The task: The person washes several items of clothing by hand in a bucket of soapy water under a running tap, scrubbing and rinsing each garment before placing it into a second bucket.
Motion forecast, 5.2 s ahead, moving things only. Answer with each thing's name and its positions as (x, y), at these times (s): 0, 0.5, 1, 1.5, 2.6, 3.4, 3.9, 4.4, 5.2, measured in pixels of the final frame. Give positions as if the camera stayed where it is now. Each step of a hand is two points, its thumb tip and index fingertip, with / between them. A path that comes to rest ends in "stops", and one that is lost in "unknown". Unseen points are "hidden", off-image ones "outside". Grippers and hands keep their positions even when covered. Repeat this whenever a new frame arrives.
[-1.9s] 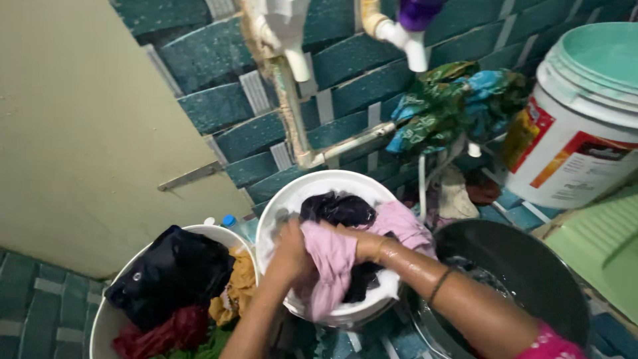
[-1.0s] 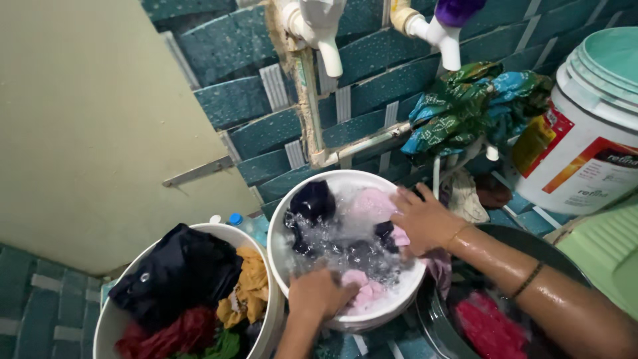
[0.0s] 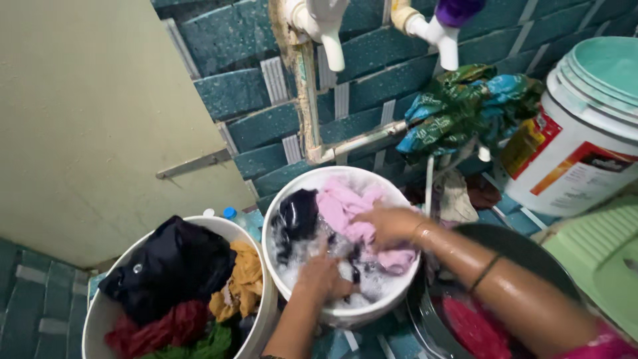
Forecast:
light pink garment: (354, 214) (394, 219) (377, 150) (367, 220) (351, 207) (358, 212) (370, 126) (341, 172) (214, 315)
dark navy garment: (299, 217) (288, 237) (289, 224) (327, 270) stops
left hand: (366, 295)/(349, 245) (351, 257)/(339, 239) (348, 241)/(314, 197) (338, 216)/(324, 184) (339, 260)/(312, 199) (359, 253)/(323, 215) (384, 196)/(322, 182) (378, 181)/(328, 162) (274, 250)/(259, 219)
right hand: (375, 248)/(352, 220) (356, 242)/(339, 235) (398, 95)/(374, 75) (381, 230)/(361, 180) (361, 199)/(348, 177) (364, 202)/(357, 197) (436, 69)/(418, 62) (378, 161)/(355, 157) (330, 275)/(292, 229)

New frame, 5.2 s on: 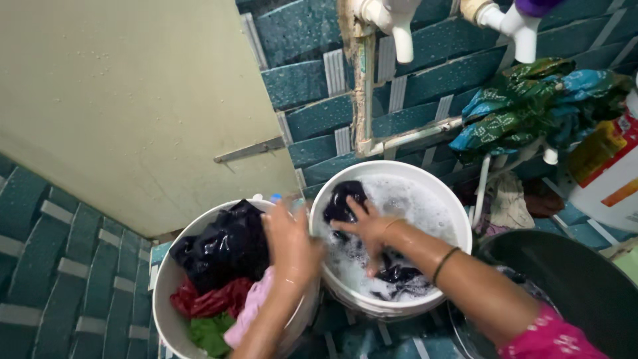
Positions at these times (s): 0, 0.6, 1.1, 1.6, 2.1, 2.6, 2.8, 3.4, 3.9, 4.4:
dark navy garment: (347, 207) (369, 236) (364, 222) (381, 226) (406, 145) (406, 189) (398, 187) (410, 191) (365, 188) (246, 226)
left hand: (318, 242)/(305, 210) (366, 261)/(332, 220) (394, 280)/(370, 243) (389, 236)/(369, 217) (361, 212)/(353, 205) (366, 170)/(398, 165) (390, 175)/(391, 178) (398, 181)/(392, 179) (348, 179)/(337, 182) (331, 249)/(319, 218)
right hand: (371, 272)/(334, 223) (368, 247)/(354, 233) (425, 273)/(379, 238) (397, 220)/(381, 205) (450, 100)/(433, 87) (400, 181)/(398, 158) (404, 175)/(409, 162) (405, 181)/(393, 181) (337, 222)/(331, 210) (501, 244)/(498, 237)

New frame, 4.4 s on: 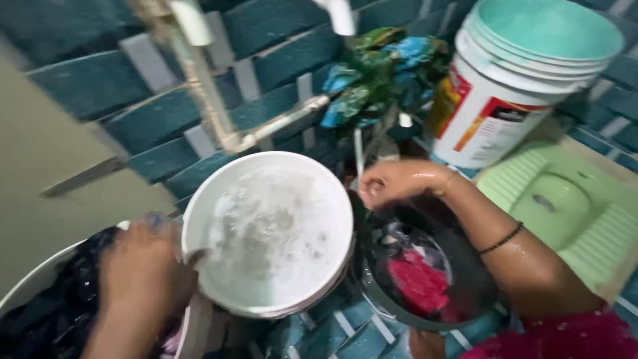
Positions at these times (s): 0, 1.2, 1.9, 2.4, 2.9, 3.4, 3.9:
dark navy garment: (80, 279) (102, 299) stops
red and dark striped clothes bunch: (417, 277) (428, 270) (451, 206) (284, 190) (272, 196) (263, 200) (269, 257)
left hand: (202, 269)/(182, 240) (358, 254)/(334, 249) (366, 238)/(342, 215) (286, 239)/(237, 230) (279, 287)/(272, 258) (272, 269)/(247, 243) (269, 289)/(265, 284)
right hand: (368, 209)/(367, 203) (391, 286)/(387, 271) (434, 169)/(403, 184) (315, 159)/(313, 160) (282, 239)/(269, 226) (260, 162)/(260, 155) (293, 236)/(272, 221)

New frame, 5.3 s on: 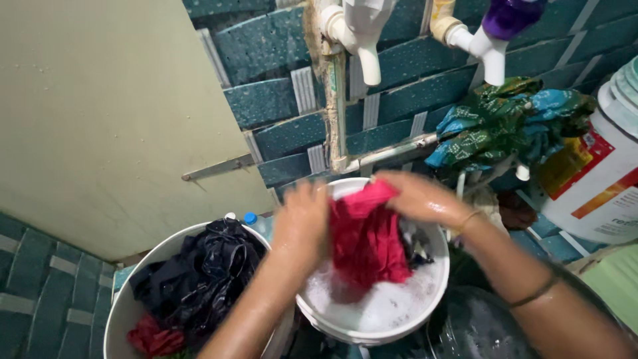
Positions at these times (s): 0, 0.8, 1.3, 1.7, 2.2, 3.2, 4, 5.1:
red and dark striped clothes bunch: (369, 237) (376, 226) (345, 227) (370, 226) (384, 192) (162, 258) hidden hidden
cream and lilac cloth bunch: (486, 209) (486, 209) (486, 209) (486, 209) (486, 209) (486, 209) (486, 209) (539, 207)
left hand: (323, 224)/(326, 196) (335, 250)/(323, 222) (370, 290)/(363, 271) (361, 272)/(322, 233) (335, 193)/(332, 183) (144, 250)/(137, 255) (450, 267)/(421, 216) (448, 266)/(418, 218)
right hand: (386, 202)/(371, 190) (374, 196)/(365, 180) (373, 257)/(363, 241) (379, 216)/(366, 203) (450, 182)/(428, 168) (305, 241)/(300, 227) (505, 246)/(499, 198) (536, 203)/(544, 186)

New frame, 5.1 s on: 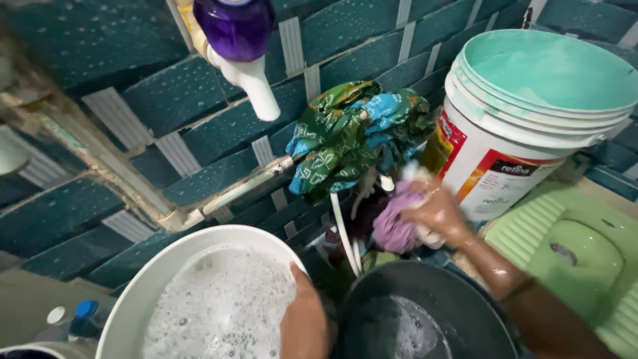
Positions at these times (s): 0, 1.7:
cream and lilac cloth bunch: (407, 217) (407, 335)
left hand: (322, 314)/(281, 263) (317, 298)/(283, 262)
right hand: (404, 214)/(409, 193) (442, 191)/(440, 163)

